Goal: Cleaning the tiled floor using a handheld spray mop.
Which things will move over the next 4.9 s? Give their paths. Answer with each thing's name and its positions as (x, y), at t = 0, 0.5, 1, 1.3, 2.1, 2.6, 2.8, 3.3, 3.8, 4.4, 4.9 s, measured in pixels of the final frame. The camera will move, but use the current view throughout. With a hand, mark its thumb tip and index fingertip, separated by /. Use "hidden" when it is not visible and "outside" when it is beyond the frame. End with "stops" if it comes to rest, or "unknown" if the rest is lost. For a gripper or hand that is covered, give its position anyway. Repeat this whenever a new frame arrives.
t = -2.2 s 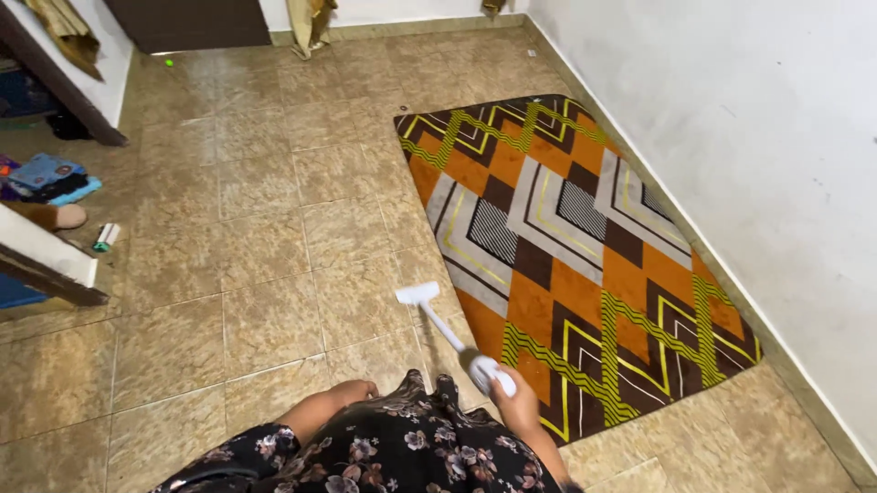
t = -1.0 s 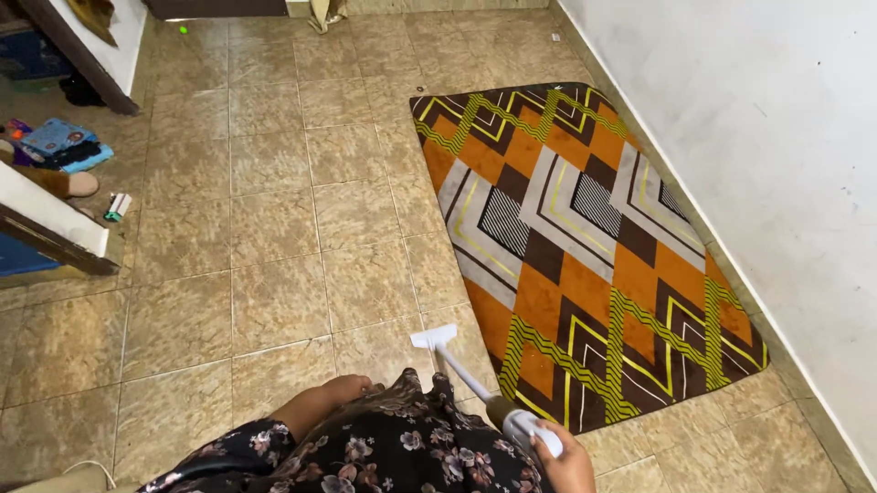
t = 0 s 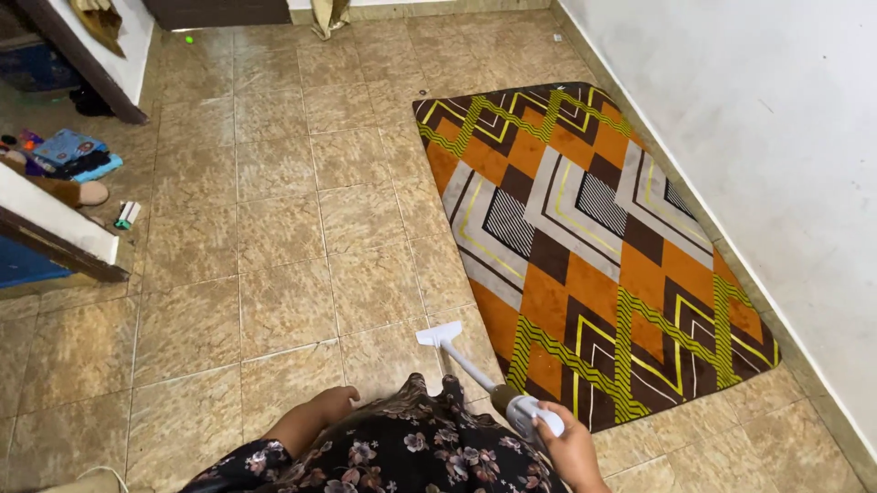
white handheld spray mop: (488, 383) (424, 333) (442, 418) (425, 437) outside (498, 437) (514, 467) outside (528, 462) (549, 488) outside
left hand: (362, 412)/(360, 399) (345, 414)/(345, 396) (303, 434)/(303, 418) (303, 438)/(304, 420) outside outside outside outside outside outside outside
right hand: (535, 420)/(541, 406) (443, 378)/(450, 367) (485, 485)/(497, 470) outside/(469, 492) outside (531, 492)/(537, 475) outside outside outside outside outside

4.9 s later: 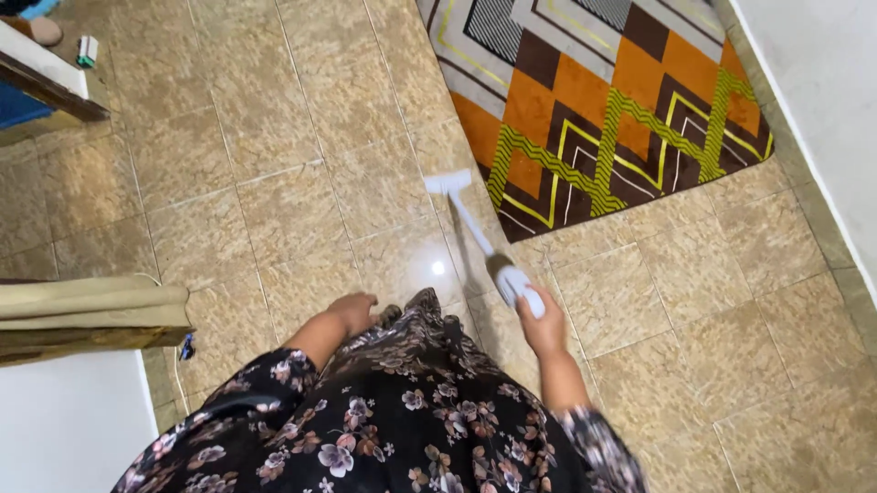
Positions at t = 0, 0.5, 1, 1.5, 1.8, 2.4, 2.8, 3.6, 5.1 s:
white handheld spray mop: (485, 246) (469, 237) (460, 270) (417, 212) (403, 217) (387, 230) (372, 220) (382, 195) (431, 271)
left hand: (377, 320)/(375, 304) (379, 332)/(383, 318) (377, 316)/(373, 301) (378, 321)/(374, 306) (376, 323)/(372, 308) (360, 321)/(357, 307) (354, 322)/(352, 308) (346, 319)/(342, 306) (342, 322)/(337, 308)
right hand: (519, 299)/(527, 287) (494, 283)/(503, 271) (494, 321)/(502, 306) (446, 249)/(451, 236) (420, 260)/(426, 245) (424, 266)/(428, 252) (403, 259)/(408, 245) (410, 223)/(415, 210) (476, 318)/(478, 300)

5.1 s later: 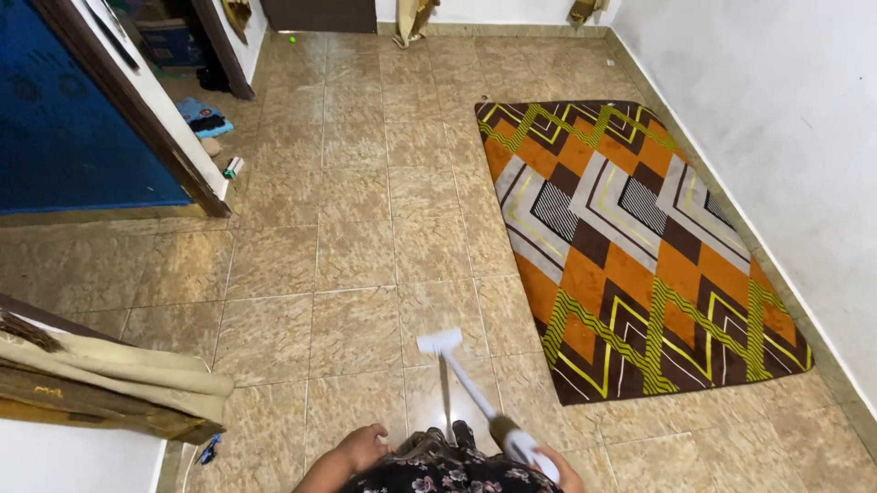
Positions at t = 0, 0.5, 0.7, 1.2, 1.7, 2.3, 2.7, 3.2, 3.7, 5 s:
white handheld spray mop: (485, 407) (453, 341) (442, 328) (491, 433) (405, 320) (477, 410) (431, 336) (552, 417) (536, 346) (580, 387)
left hand: (392, 449)/(387, 434) (398, 455)/(394, 440) (392, 461)/(388, 445) (393, 454)/(386, 439) (387, 450)/(380, 436) (373, 472)/(365, 463) (399, 445)/(394, 430) (426, 453)/(418, 437) (479, 432)/(473, 414) (480, 432)/(472, 415)
right hand: (531, 467)/(534, 446) (483, 377)/(488, 364) (461, 365)/(468, 353) (558, 483)/(553, 462) (424, 352)/(428, 338) (530, 447)/(531, 430) (457, 371)/(458, 356) (608, 477)/(611, 459) (557, 392)/(560, 378) (623, 453)/(627, 441)

